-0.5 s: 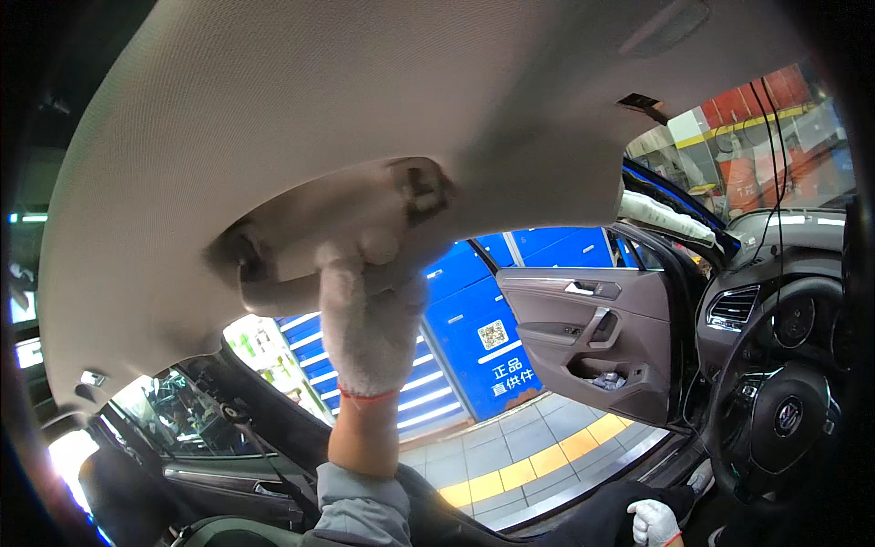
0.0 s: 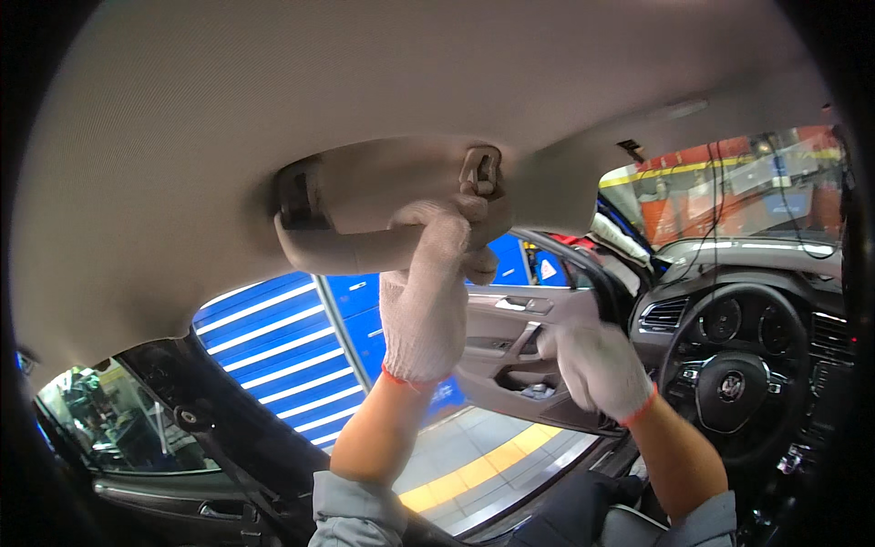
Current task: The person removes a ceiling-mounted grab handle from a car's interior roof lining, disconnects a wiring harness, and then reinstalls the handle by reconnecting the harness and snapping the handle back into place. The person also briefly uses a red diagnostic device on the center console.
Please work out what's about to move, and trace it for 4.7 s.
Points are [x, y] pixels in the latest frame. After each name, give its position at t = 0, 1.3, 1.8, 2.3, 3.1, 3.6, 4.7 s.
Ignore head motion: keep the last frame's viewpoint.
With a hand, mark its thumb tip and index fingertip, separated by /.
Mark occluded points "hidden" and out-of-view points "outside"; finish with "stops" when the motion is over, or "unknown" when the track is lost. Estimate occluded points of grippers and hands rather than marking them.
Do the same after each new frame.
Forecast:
grey car grab handle: [383, 249] [395, 229] [393, 227] [391, 224] [386, 227] stops
small grey plastic retaining clip: hidden [549, 264] [521, 188] [487, 175] [475, 170] stops
left hand: [449, 228]/[463, 215] [469, 202]/[494, 208] [472, 209]/[485, 208] [470, 211]/[472, 231] [468, 214]/[477, 246] [466, 215]/[479, 230] [468, 215]/[478, 230]
right hand: [560, 341]/[547, 356] [592, 251]/[582, 271] [539, 186]/[534, 186] [513, 181]/[521, 184] [509, 182]/[502, 170] [486, 173]/[501, 173] [531, 171]/[534, 181]

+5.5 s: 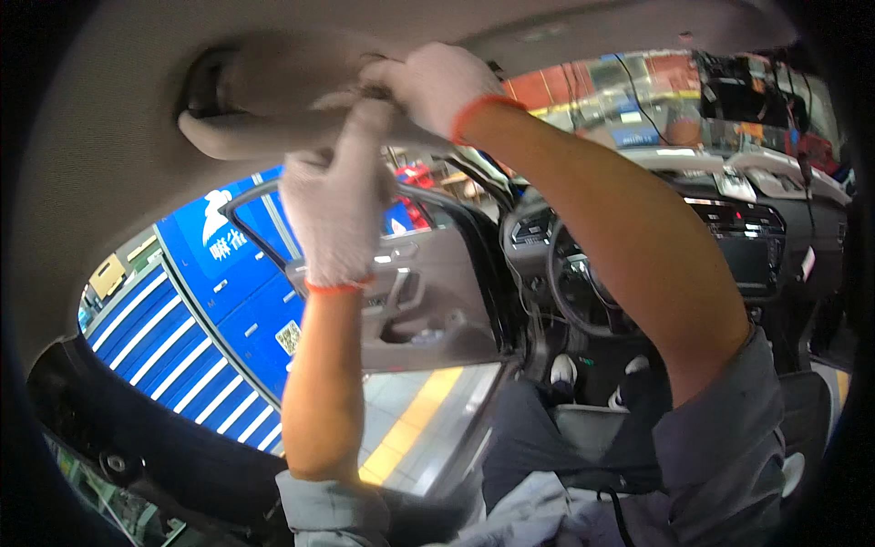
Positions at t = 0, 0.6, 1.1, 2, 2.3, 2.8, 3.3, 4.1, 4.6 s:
grey car grab handle: [280, 134] [285, 141] [298, 127] [300, 121] [302, 120] [290, 134] [274, 137] [284, 130] [281, 129]
small grey plastic retaining clip: hidden hidden hidden [281, 70] [274, 76] [330, 61] [257, 85] hidden hidden
left hand: [378, 119]/[372, 144] [306, 102]/[328, 177] [334, 103]/[353, 126] [344, 100]/[348, 139] [345, 104]/[359, 131] [338, 101]/[346, 138] [324, 112]/[339, 140] [324, 110]/[343, 120] [335, 124]/[341, 135]
right hand: [389, 95]/[378, 86] [419, 113]/[408, 112] [298, 72]/[290, 64] [289, 85]/[311, 68] [276, 85]/[300, 78] [341, 58]/[341, 102] [247, 108]/[285, 110] [258, 87]/[292, 98] [254, 82]/[287, 97]

